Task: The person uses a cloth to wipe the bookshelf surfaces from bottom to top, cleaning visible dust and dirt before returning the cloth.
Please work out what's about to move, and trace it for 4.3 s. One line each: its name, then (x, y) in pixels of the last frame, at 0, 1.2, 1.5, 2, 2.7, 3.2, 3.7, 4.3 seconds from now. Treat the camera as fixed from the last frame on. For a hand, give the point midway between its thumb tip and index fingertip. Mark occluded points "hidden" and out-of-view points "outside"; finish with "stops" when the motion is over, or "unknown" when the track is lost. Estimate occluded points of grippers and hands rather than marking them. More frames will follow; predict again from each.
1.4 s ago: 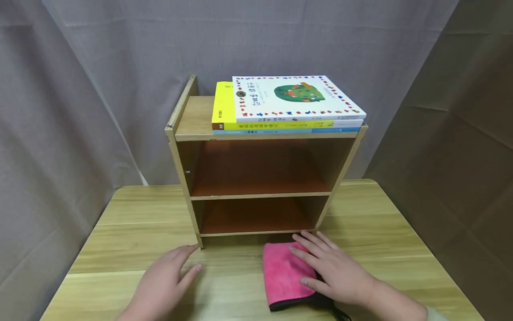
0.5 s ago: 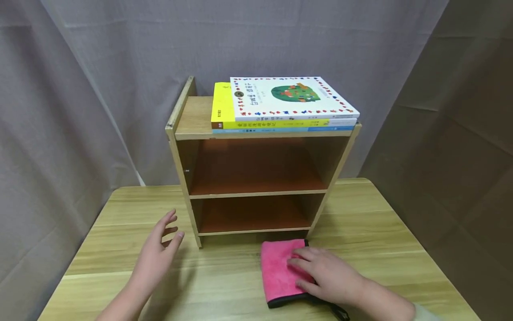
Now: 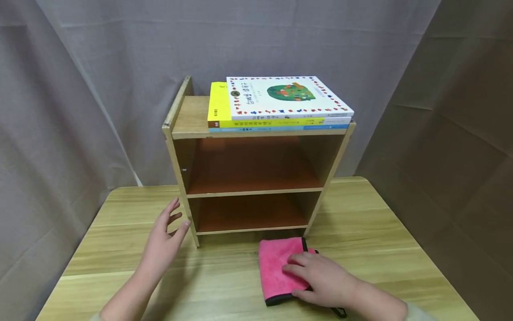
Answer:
pink cloth with black trim: (285, 269) (286, 268) (285, 268) (285, 266) (282, 266) (283, 265) (286, 259) (289, 252)
left hand: (194, 207) (199, 200) stops
right hand: (295, 278) (295, 280) (292, 274) (295, 274) (295, 271) (294, 270) (298, 263) (302, 253)

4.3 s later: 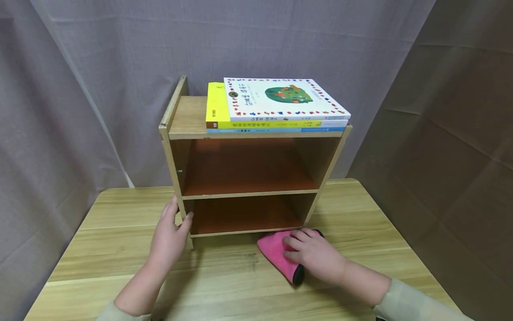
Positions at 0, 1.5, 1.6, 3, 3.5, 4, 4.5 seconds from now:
pink cloth with black trim: (285, 253) (288, 249) (289, 249) (280, 251) (276, 246) (276, 242) (278, 240)
right hand: (298, 254) (304, 246) (304, 246) (295, 250) (290, 242) (291, 241) (292, 237)

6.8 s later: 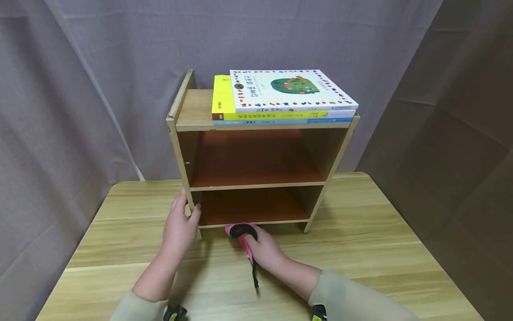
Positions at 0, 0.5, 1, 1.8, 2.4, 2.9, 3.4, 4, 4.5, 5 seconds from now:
pink cloth with black trim: (242, 235) (233, 235) (224, 235) (216, 236) (213, 238) (210, 245) (211, 249) (218, 249) (225, 250) (236, 251)
right hand: (252, 235) (243, 233) (235, 235) (224, 234) (218, 243) (224, 249) (225, 251) (235, 249) (245, 247) (257, 246)

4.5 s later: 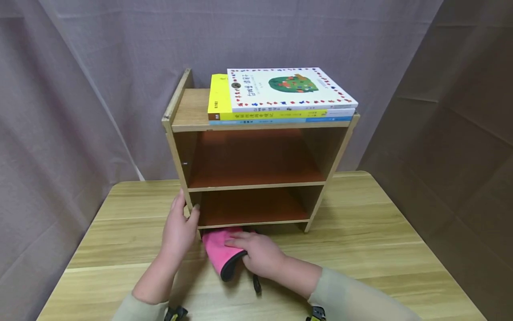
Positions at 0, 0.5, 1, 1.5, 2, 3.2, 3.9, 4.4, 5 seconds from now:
pink cloth with black trim: (224, 251) (235, 252) (250, 251) (267, 250) (285, 249) (327, 242) (345, 241) (341, 240) (329, 237)
right hand: (244, 247) (256, 246) (272, 247) (290, 246) (308, 245) (350, 240) (369, 236) (362, 233) (342, 226)

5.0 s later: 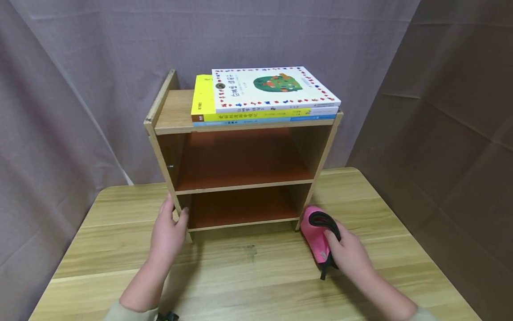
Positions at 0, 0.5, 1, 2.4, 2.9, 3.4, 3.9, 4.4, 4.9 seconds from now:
pink cloth with black trim: (319, 235) (308, 233) (303, 229) (297, 234) (298, 234) (306, 239) (322, 242) (315, 237) (303, 233)
right hand: (331, 222) (317, 230) (311, 231) (302, 241) (305, 241) (319, 237) (337, 234) (327, 232) (312, 228)

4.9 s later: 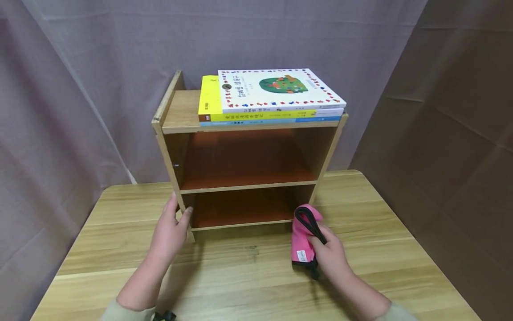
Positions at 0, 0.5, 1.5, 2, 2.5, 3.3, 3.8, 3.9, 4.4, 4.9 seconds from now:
pink cloth with black trim: (306, 235) (298, 231) (281, 230) (272, 230) (249, 232) (229, 233) (221, 234) (218, 235) (212, 238) (206, 241)
right hand: (314, 230) (304, 229) (287, 230) (278, 229) (257, 232) (237, 235) (230, 240) (229, 241) (220, 247) (213, 250)

